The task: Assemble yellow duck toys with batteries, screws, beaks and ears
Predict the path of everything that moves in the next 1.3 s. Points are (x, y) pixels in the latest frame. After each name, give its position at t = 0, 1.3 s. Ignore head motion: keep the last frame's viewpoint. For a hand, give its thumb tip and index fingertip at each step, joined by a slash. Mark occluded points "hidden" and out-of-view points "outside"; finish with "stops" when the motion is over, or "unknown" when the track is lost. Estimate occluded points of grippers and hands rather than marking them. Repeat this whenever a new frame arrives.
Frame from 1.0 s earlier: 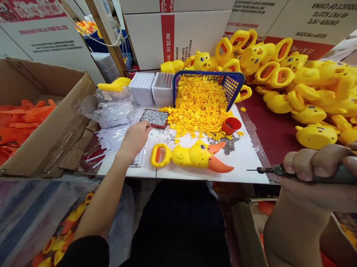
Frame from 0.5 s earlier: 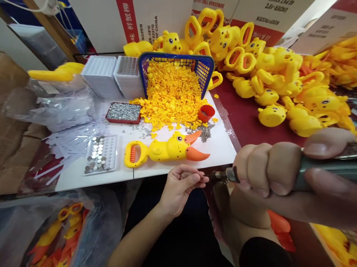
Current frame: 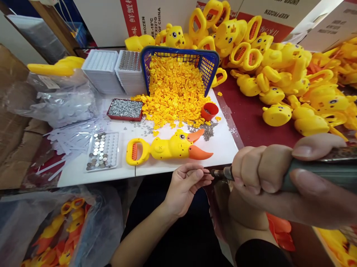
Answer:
left hand: (204, 172)/(201, 167) (197, 158)/(184, 131)

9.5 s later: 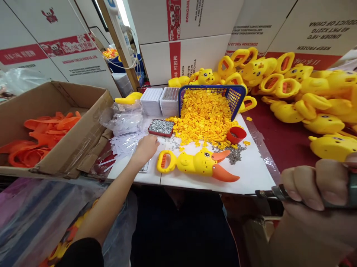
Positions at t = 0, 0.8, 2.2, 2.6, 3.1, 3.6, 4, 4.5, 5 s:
gray-green electric screwdriver: (326, 194) (301, 184) (294, 189) (285, 186) (280, 185) (272, 179) (272, 157) (242, 141) (236, 140)
left hand: (156, 142)/(157, 144) (213, 197)/(214, 195) (225, 198)/(228, 195) (225, 197)/(228, 195) (224, 193)/(225, 192) (230, 193)/(222, 177) (218, 181)/(210, 157) (222, 183)/(212, 160) (222, 182)/(213, 160)
right hand: outside/(352, 165) (318, 172)/(321, 169) (321, 193)/(316, 183) (302, 185)/(308, 181) (298, 186)/(298, 180) (286, 178)/(292, 176) (274, 148)/(289, 144) (239, 134)/(250, 134) (225, 138)/(237, 138)

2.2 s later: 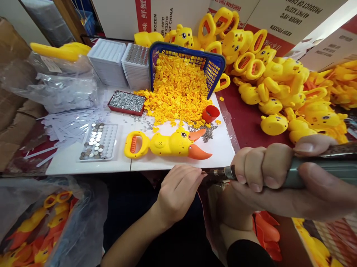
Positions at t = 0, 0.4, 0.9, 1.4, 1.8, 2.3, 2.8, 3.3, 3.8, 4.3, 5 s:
yellow duck toy with orange beak: (172, 144) (172, 144) (172, 144) (172, 144) (171, 148) (172, 150) (172, 151) (172, 154) (162, 154) (160, 139) (139, 174)
gray-green electric screwdriver: (298, 171) (295, 170) (285, 167) (272, 160) (275, 132) (241, 111) (241, 107) hidden (308, 139) (320, 140) (315, 135)
left hand: (201, 176)/(204, 173) (200, 175)/(204, 173) (200, 172)/(202, 171) (205, 170)/(198, 157) (192, 159)/(186, 136) (196, 161)/(188, 140) (196, 159)/(189, 140) (197, 161)/(185, 140) (186, 160)/(175, 140) (178, 148)/(172, 121) (104, 170)/(141, 151)
right hand: (309, 168)/(309, 159) (294, 163)/(303, 157) (286, 163)/(289, 157) (273, 155)/(281, 153) (264, 122)/(281, 116) (226, 107)/(237, 107) (210, 112)/(222, 112) (210, 130)/(215, 120) (300, 128)/(295, 139) (273, 133)/(279, 128) (296, 122)/(342, 119)

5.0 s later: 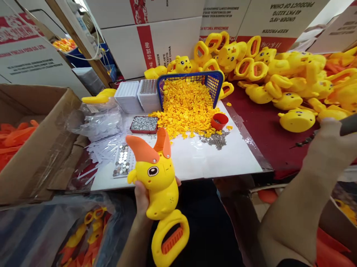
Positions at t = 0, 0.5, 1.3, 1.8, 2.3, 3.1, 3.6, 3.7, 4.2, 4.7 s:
yellow duck toy with orange beak: (160, 185) (177, 176) (165, 184) (140, 201) (130, 227) (151, 201) (171, 183) (170, 185) (171, 190) (175, 189)
gray-green electric screwdriver: (341, 128) (288, 134) stops
white plastic strip with round end: hidden hidden hidden hidden hidden (136, 107) (186, 143) (185, 145) (199, 163) (202, 162)
right hand: (315, 117)/outside (203, 189)/(198, 199) (189, 187)/(189, 201) (151, 175)/(147, 178) unknown

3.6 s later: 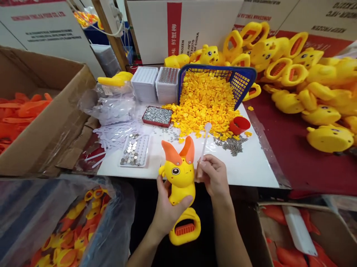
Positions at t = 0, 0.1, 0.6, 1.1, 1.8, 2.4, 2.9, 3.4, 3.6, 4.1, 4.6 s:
yellow duck toy with orange beak: (181, 183) (180, 186) (180, 191) (185, 190) (186, 189) (186, 190) (186, 189) (185, 188) (185, 189) (181, 186) (182, 184)
white plastic strip with round end: (204, 145) (204, 146) (218, 169) (221, 169) (222, 186) (215, 193) (209, 192) (204, 184) (208, 190) (174, 193) (173, 186)
left hand: (188, 193)/(166, 171) (187, 195)/(165, 174) (184, 196)/(167, 177) (188, 194)/(171, 176) (192, 196)/(171, 176) (192, 197)/(170, 175) (193, 198)/(174, 175) (192, 197)/(172, 171) (192, 197)/(172, 171) (195, 205)/(175, 169) (196, 202)/(175, 167)
right hand: (198, 162)/(199, 165) (197, 163)/(197, 165) (203, 163)/(198, 162) (198, 166)/(195, 159) (197, 179)/(192, 182) (197, 184)/(189, 183) (196, 183)/(188, 182) (194, 178)/(190, 181) (197, 181)/(189, 179) (187, 175)/(190, 163) (189, 172)/(202, 154)

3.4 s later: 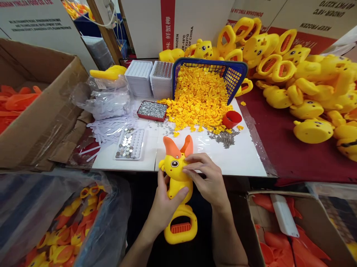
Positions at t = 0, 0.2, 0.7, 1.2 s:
white plastic strip with round end: (196, 171) (200, 176) (169, 182) (167, 176)
left hand: (185, 185)/(167, 164) (186, 186)/(167, 163) (189, 192)/(170, 161) (190, 190)/(170, 159)
right hand: (187, 167)/(183, 169) (190, 169)/(182, 167) (181, 165)/(183, 153) (182, 161)/(195, 145)

